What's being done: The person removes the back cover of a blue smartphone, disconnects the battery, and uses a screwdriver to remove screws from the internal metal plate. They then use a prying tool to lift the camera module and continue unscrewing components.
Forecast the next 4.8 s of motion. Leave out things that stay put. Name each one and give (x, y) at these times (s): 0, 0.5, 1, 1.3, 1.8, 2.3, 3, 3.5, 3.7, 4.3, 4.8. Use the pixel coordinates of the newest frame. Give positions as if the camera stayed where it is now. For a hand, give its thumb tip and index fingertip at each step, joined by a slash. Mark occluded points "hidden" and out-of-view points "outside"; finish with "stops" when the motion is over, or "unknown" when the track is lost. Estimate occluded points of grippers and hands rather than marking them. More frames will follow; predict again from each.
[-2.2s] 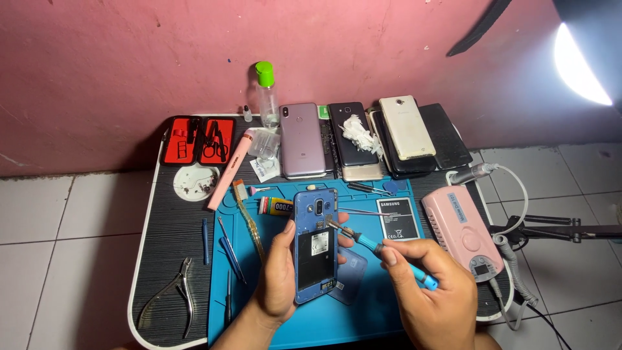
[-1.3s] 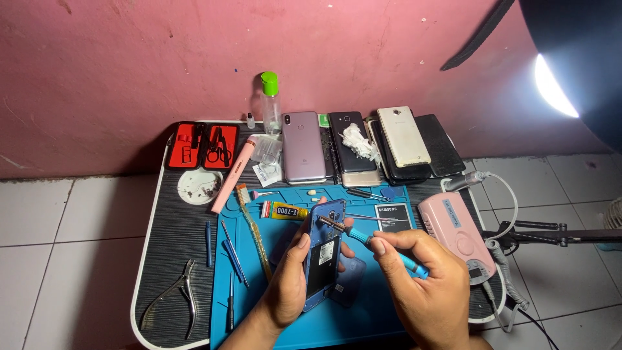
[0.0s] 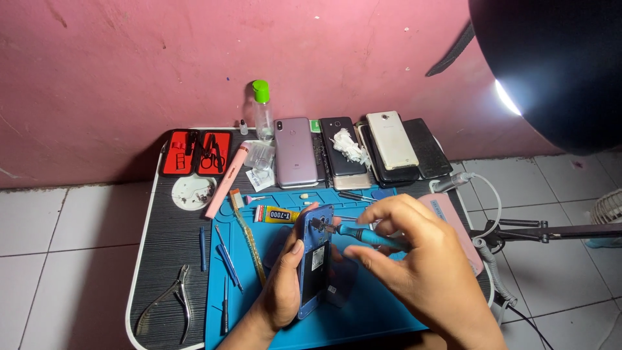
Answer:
right hand: (355, 250)/(360, 228) (351, 247)/(358, 203) (349, 244)/(356, 223) (353, 235)/(352, 237) (356, 230)/(368, 212) (361, 226)/(363, 202) (350, 248)/(356, 209) (351, 246)/(352, 211) (361, 219)/(358, 234) (356, 228)/(365, 235) (358, 230)/(361, 239)

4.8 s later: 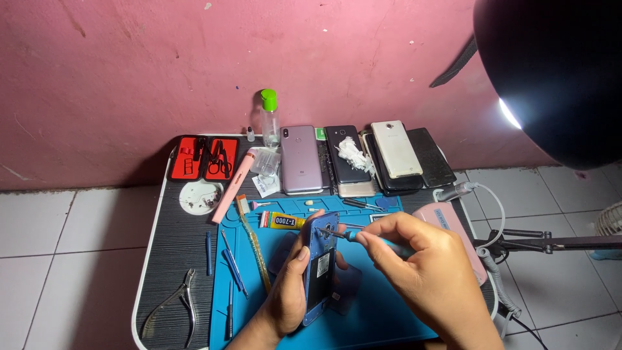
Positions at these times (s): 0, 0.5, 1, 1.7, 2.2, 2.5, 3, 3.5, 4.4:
light blue screwdriver: (374, 242) (374, 244) (375, 242) (376, 242) (384, 247) (395, 261) (426, 303) (427, 294) hidden
left hand: (303, 249)/(322, 212) (304, 250)/(321, 211) (302, 249)/(322, 213) (303, 250)/(322, 213) (301, 246)/(318, 210) (298, 243)/(307, 204) (297, 244)/(300, 203) stops
right hand: (364, 238)/(367, 247) (361, 244)/(363, 245) (362, 241)/(363, 248) (363, 252)/(365, 242) (380, 250)/(378, 244) (408, 258)/(395, 262) (433, 307)/(418, 270) (412, 279)/(400, 274) (394, 274)/(393, 268)

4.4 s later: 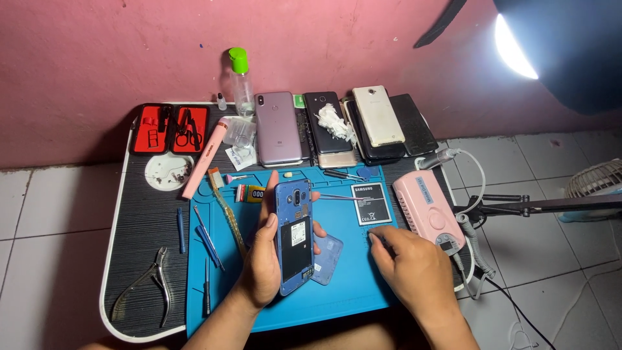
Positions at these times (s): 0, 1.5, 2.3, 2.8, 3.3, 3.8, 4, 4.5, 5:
light blue screwdriver: hidden (365, 260) (360, 225) (360, 226) (360, 226) (364, 217) (350, 206) (359, 211) (358, 211)
left hand: (272, 215)/(275, 172) (267, 208)/(298, 179) (265, 211)/(296, 182) (267, 214)/(301, 188) (268, 215)/(299, 185) (271, 217)/(304, 187) (272, 215)/(300, 185) stops
right hand: (376, 243)/(375, 238) (357, 261)/(358, 233) (357, 229)/(360, 214) (359, 229)/(362, 216) (358, 230)/(360, 217) (355, 219)/(365, 206) (356, 199)/(385, 246) (346, 215)/(353, 208) (345, 210)/(381, 230)

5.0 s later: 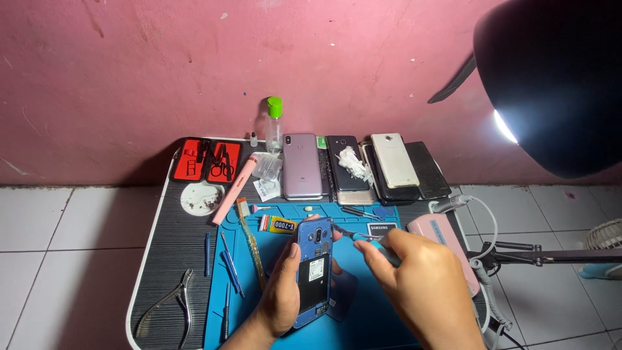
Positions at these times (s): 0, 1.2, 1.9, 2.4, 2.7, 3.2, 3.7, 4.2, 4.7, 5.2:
blue smartphone with open back: (314, 271) (315, 261) (320, 268) (328, 275) (327, 272) stops
light blue screwdriver: (376, 247) (370, 238) (377, 230) (370, 235) (377, 237) (375, 235) (379, 232) stops
left hand: (294, 246)/(319, 218) (299, 241)/(320, 217) (298, 245)/(328, 230) (307, 251)/(326, 224) (305, 249)/(333, 231) (308, 251)/(333, 233) (308, 250)/(324, 221) stops
right hand: (364, 246)/(398, 267) (353, 253)/(380, 236) (362, 239)/(400, 243) (365, 237)/(402, 258) (371, 252)/(390, 236) (376, 245)/(385, 234) (373, 241)/(393, 236) (373, 239)/(399, 241) (375, 244)/(386, 237) (373, 235)/(404, 249)

